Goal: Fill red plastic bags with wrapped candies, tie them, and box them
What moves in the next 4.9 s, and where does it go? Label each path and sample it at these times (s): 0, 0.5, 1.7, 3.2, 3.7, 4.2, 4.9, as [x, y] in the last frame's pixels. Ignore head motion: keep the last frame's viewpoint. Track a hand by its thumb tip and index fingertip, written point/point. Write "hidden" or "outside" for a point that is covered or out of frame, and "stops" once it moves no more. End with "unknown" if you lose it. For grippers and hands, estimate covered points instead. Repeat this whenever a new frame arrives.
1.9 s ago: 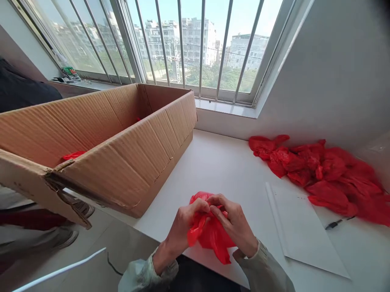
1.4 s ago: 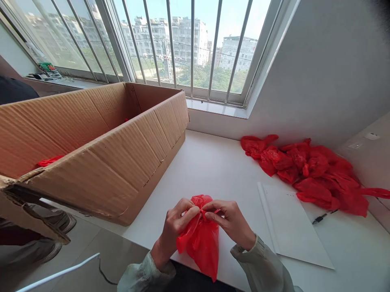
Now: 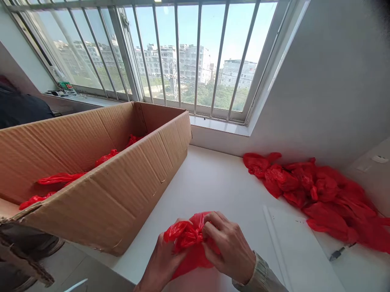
knotted red plastic bag: [193, 243] [196, 243] [193, 241] [210, 151] stops
untied red plastic bag of candies: hidden hidden hidden hidden [294, 182] [264, 209] [255, 234]
left hand: [191, 241]/[195, 236] [191, 255]/[182, 237] [184, 245]/[190, 246] unknown
right hand: [210, 240]/[207, 242] [208, 237]/[206, 237] [197, 251]/[196, 235] [258, 172]/[261, 164] [290, 170]/[291, 175] [281, 198]/[274, 195] [274, 235]/[270, 226]

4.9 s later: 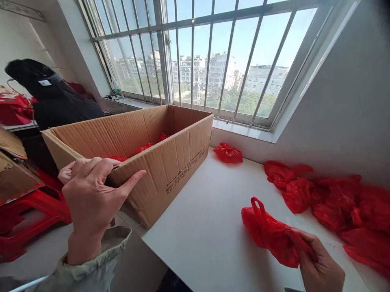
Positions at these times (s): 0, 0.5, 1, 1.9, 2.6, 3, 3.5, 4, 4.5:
untied red plastic bag of candies: [272, 235] [239, 249] [256, 262] [236, 236] [237, 245] [235, 239] [236, 237] [243, 239] [250, 238]
left hand: [138, 170]/[121, 172] [190, 217]/[205, 211] [234, 262]/[248, 243] [241, 255]/[237, 242] [230, 242]/[239, 239] [232, 237]/[232, 244] [234, 248]/[246, 246] [246, 244]/[249, 243] [218, 222]/[216, 208]
right hand: [294, 239]/[290, 232] [274, 290]/[261, 284] [274, 279]/[272, 253] [262, 240]/[248, 223] [250, 249]/[244, 234] [249, 241]/[250, 246] [249, 250]/[242, 236] [253, 241]/[248, 236] [298, 253]/[303, 246]

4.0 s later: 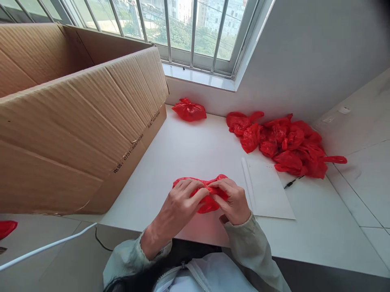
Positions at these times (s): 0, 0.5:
left hand: [206, 199]/[209, 197] [172, 193]/[170, 179]
right hand: [213, 192]/[209, 190] [246, 190]/[250, 183]

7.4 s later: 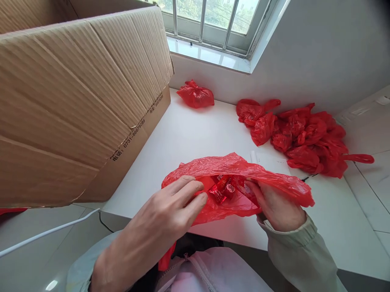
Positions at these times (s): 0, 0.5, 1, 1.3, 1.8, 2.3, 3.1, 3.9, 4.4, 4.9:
untied red plastic bag of candies: [227, 188] [225, 190] [217, 188] [209, 186] [216, 187] [218, 193] [224, 200] [219, 196] stops
small flat red candy packet: hidden hidden hidden hidden hidden hidden [225, 226] [238, 169] [245, 142] [233, 144]
left hand: [190, 198]/[207, 201] [180, 199]/[189, 198] [183, 188]/[196, 166] [181, 186]/[195, 162] [180, 194]/[202, 186] [185, 196]/[196, 178] [186, 202]/[201, 176] [178, 198]/[187, 177] [171, 197]/[183, 174] [184, 198]/[200, 168]
right hand: [249, 180]/[243, 182] [253, 188]/[243, 187] [221, 188]/[213, 187] [196, 169]/[191, 173] [243, 178]/[240, 188] [245, 188]/[231, 188] [252, 227]/[249, 228] [234, 211]/[227, 216] [250, 136]/[243, 139] [230, 206]/[220, 201]

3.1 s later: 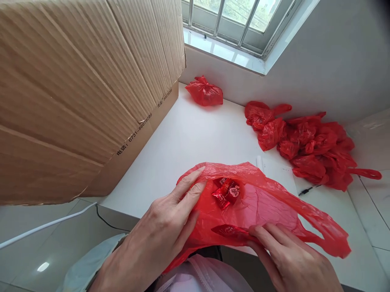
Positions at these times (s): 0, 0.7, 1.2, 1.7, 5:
untied red plastic bag of candies: [235, 207] [230, 203] [229, 202] [229, 201] [217, 202]
small flat red candy packet: [230, 233] [246, 174] [253, 146] [239, 146] [239, 146]
left hand: [195, 206]/[214, 180] [187, 202]/[198, 180] [180, 200]/[195, 177] [193, 202]/[212, 172] [191, 205]/[209, 181]
right hand: [261, 237]/[256, 237] [245, 220]/[236, 223] [262, 140]/[252, 142] [239, 212]/[228, 206] [211, 188]/[204, 185]

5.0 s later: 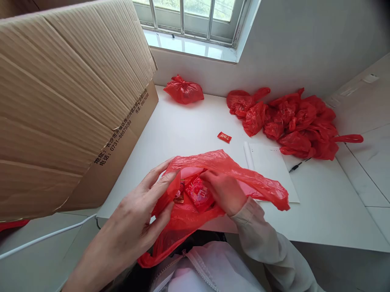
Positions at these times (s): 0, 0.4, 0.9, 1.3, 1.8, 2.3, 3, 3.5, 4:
untied red plastic bag of candies: [201, 193] [202, 192] [199, 192] [203, 191] [204, 194] [204, 194] [201, 193] [200, 192] [193, 192]
dark red wrapped candy with round emblem: [216, 183] [216, 183] [216, 183] [216, 184] [216, 185] [216, 187] [215, 185] [271, 229] [228, 133]
left hand: [170, 200]/[183, 174] [174, 194]/[193, 171] [175, 193]/[195, 172] [175, 193]/[194, 173] [173, 196]/[189, 176] [176, 196]/[190, 176] [170, 194]/[181, 176] [168, 192]/[186, 171] [158, 188]/[177, 178]
right hand: [198, 182]/[191, 181] [178, 201]/[174, 201] unknown

